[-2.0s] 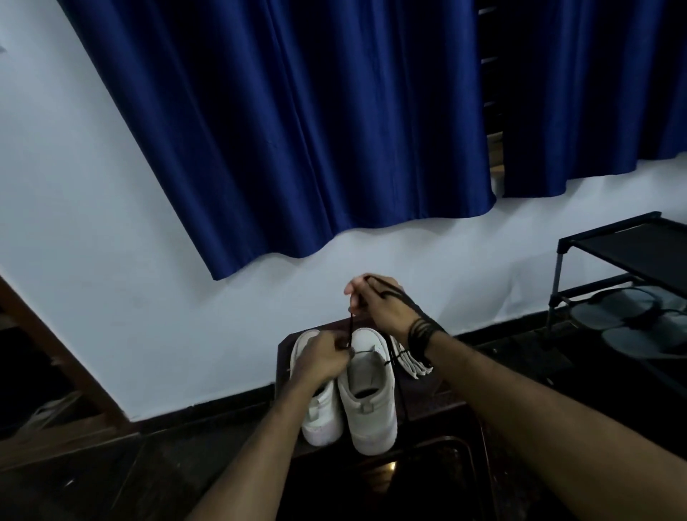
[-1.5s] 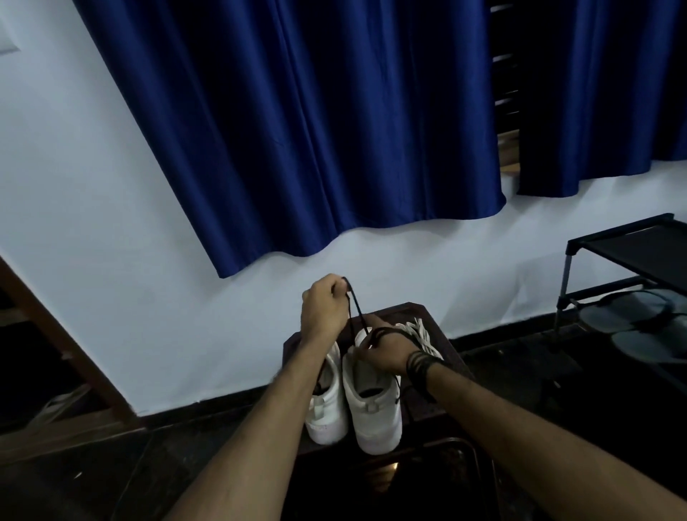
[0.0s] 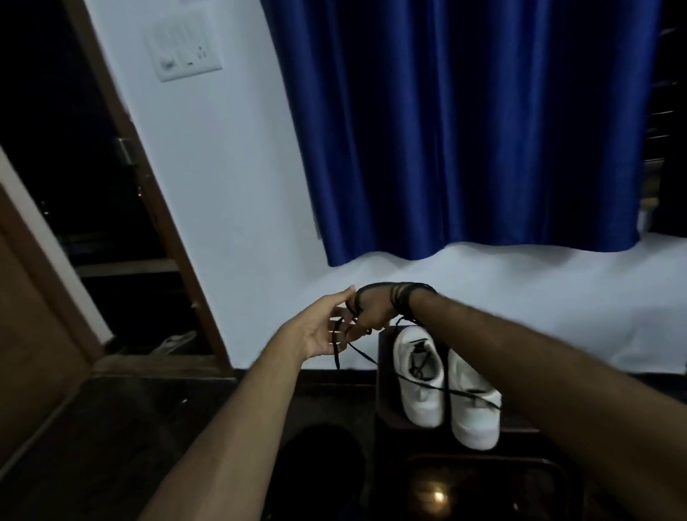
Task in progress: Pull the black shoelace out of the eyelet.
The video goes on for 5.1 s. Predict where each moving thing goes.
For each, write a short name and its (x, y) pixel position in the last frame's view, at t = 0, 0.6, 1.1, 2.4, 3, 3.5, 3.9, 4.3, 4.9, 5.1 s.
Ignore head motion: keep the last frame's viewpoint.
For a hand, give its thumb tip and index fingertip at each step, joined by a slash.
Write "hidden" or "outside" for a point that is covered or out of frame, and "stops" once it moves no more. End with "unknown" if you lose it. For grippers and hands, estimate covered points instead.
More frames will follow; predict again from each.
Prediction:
black shoelace: (360, 352) (278, 399) (268, 373) hidden hidden hidden hidden hidden hidden hidden
black shoelace: (419, 360) (419, 360) (419, 360) (419, 360) (421, 342) (422, 354) (423, 357) (414, 358) (451, 343) (456, 354)
left hand: (359, 289)/(359, 317) (291, 365)/(289, 377) (267, 347)/(270, 356) (333, 361)/(337, 366) (412, 345)/(410, 348) (399, 344)/(399, 352) (398, 341)/(400, 356) (394, 339)/(401, 357) (393, 338)/(406, 349) (394, 338)/(405, 351)
right hand: (350, 334)/(360, 335) (274, 388)/(288, 390) (283, 434)/(293, 415) (331, 367)/(335, 358) (427, 345)/(424, 341) (431, 365)/(438, 356) (435, 354)/(442, 354) (419, 357)/(417, 360) (466, 307)/(473, 318) (455, 329)/(472, 332)

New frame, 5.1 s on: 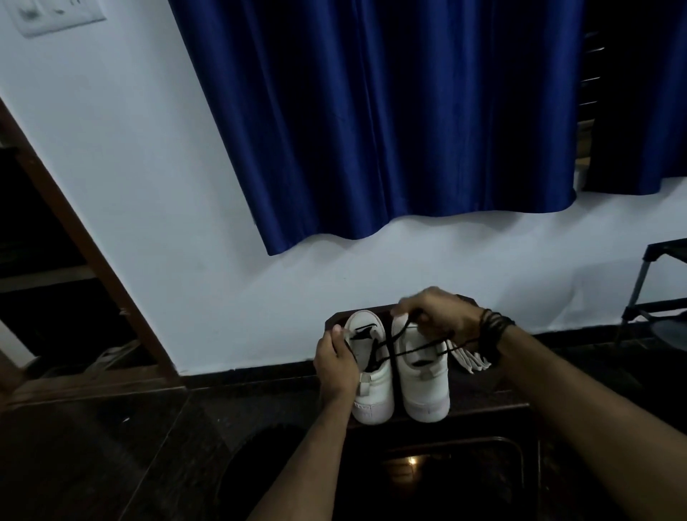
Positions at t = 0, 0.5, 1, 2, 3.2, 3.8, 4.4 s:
black shoelace: (395, 339) (379, 352) (376, 356) (389, 359) (387, 355) (386, 345) (397, 349)
left hand: (333, 328)/(347, 340) (333, 327)/(346, 338) (333, 326)/(343, 339) (333, 326)/(344, 341) (383, 354)/(374, 360) (365, 353)/(346, 378) (397, 346)/(382, 360)
right hand: (394, 311)/(411, 313) (385, 321)/(379, 327) (371, 335)/(378, 334) (373, 330)/(367, 326) (381, 326)/(370, 328) (390, 316)/(381, 320) (377, 326)/(382, 321)

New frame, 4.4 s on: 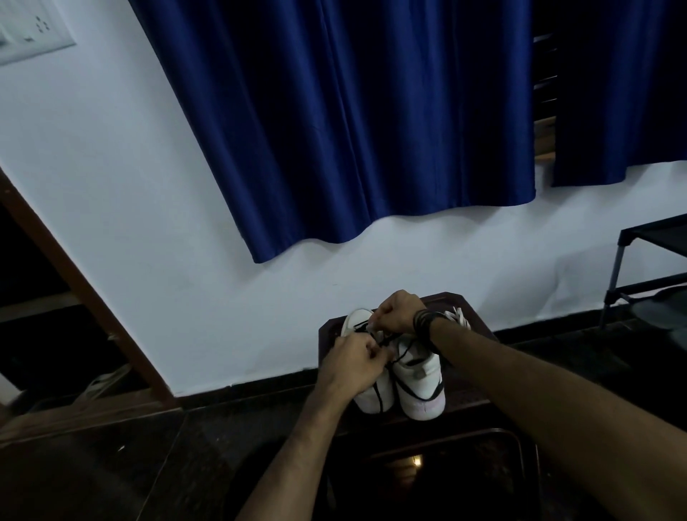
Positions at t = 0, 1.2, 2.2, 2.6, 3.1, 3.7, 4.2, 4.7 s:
black shoelace: (391, 350) (394, 345) (379, 337) (384, 343) (380, 347) (385, 347) (379, 309) (404, 310)
left hand: (390, 347)/(377, 362) (350, 352)/(347, 345) (359, 378)/(349, 354) (353, 376)/(347, 353) (343, 374)/(340, 354) (348, 373)/(346, 353) (337, 371)/(336, 351) (347, 372)/(342, 351)
right hand: (369, 329)/(374, 324) (388, 312)/(386, 301) (370, 308)/(377, 316) (366, 304)/(373, 309) (371, 292)/(374, 297) (382, 329)/(368, 320) (403, 277)/(398, 277) (426, 258)/(428, 260)

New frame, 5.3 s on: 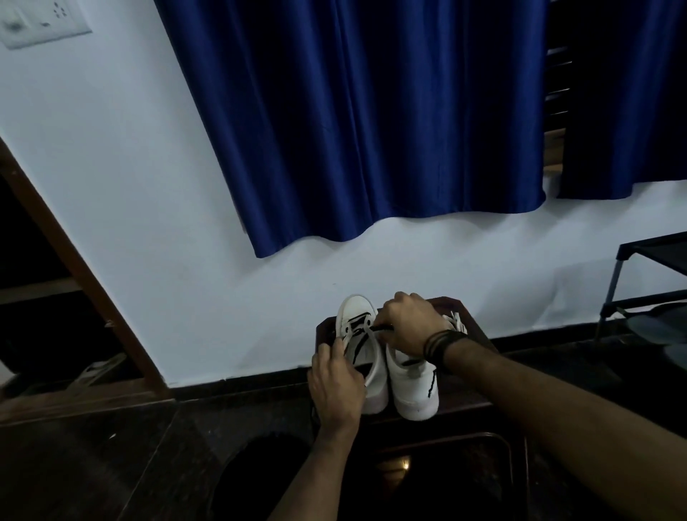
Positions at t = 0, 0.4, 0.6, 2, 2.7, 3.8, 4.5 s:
black shoelace: (371, 328) (436, 311) (400, 322) (360, 326) (355, 325) (354, 327) (340, 313)
left hand: (343, 367)/(341, 347) (340, 366)/(339, 349) (345, 374)/(341, 350) (345, 327)/(348, 327) (342, 331)/(342, 329) (331, 307)/(329, 280) (301, 303)/(307, 298)
right hand: (376, 327)/(369, 320) (430, 253)/(432, 263) (407, 303)/(414, 315) (374, 323)/(375, 325) (373, 323)/(377, 327) (376, 325)/(376, 324) (379, 340)/(384, 342)

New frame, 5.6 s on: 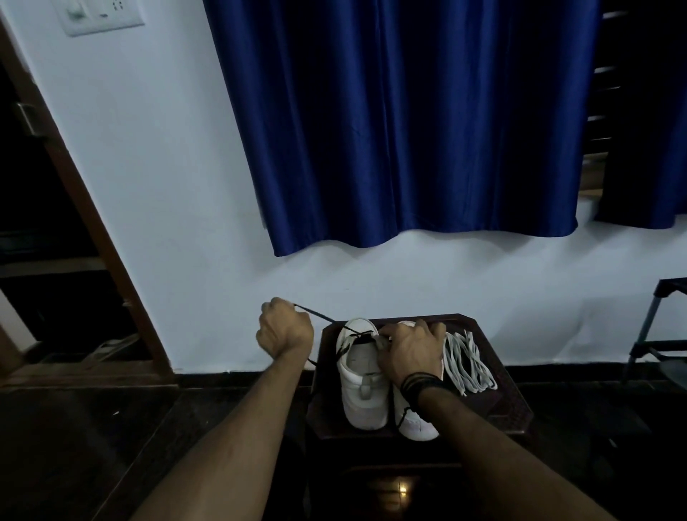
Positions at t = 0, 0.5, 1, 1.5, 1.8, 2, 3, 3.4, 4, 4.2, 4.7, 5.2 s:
black shoelace: (326, 319) (316, 323) (304, 327) (365, 336) (365, 336) (359, 334) (352, 339) (351, 345) (353, 350) (350, 349) (355, 345) (351, 350)
left hand: (292, 316)/(291, 307) (361, 334)/(363, 334) (308, 287)/(311, 292) (360, 339)/(346, 338) (350, 359)/(346, 359) (347, 366)/(347, 363) (350, 366)/(346, 363) (355, 341)/(345, 354) (345, 354)/(343, 350) (349, 358)/(350, 357) (346, 349)/(348, 348) (355, 344)/(353, 345)
right hand: (382, 335)/(385, 330) (386, 335)/(386, 334) (387, 335)/(388, 332) (387, 336)/(389, 329) (383, 347)/(382, 331) (373, 342)/(364, 329) (382, 352)/(359, 339) (379, 352)/(354, 340) (359, 355)/(351, 338) (367, 348)/(351, 339) (369, 344)/(356, 340) (373, 347)/(359, 341)

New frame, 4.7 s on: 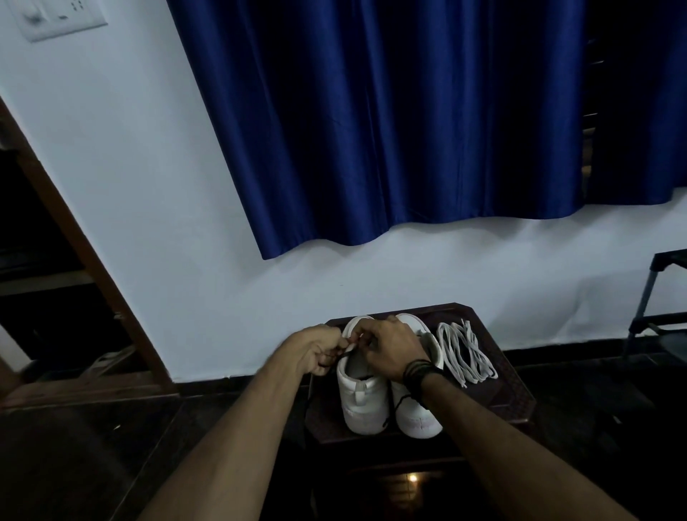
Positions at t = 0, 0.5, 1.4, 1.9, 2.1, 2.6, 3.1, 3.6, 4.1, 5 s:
left hand: (342, 349)/(343, 348) (350, 342)/(348, 344) (337, 348)/(334, 332) (338, 327)/(341, 330) (332, 328)/(333, 329) (339, 353)/(342, 345) (325, 329)/(331, 324) (312, 332)/(323, 324) (344, 344)/(348, 349) (314, 316)/(323, 317)

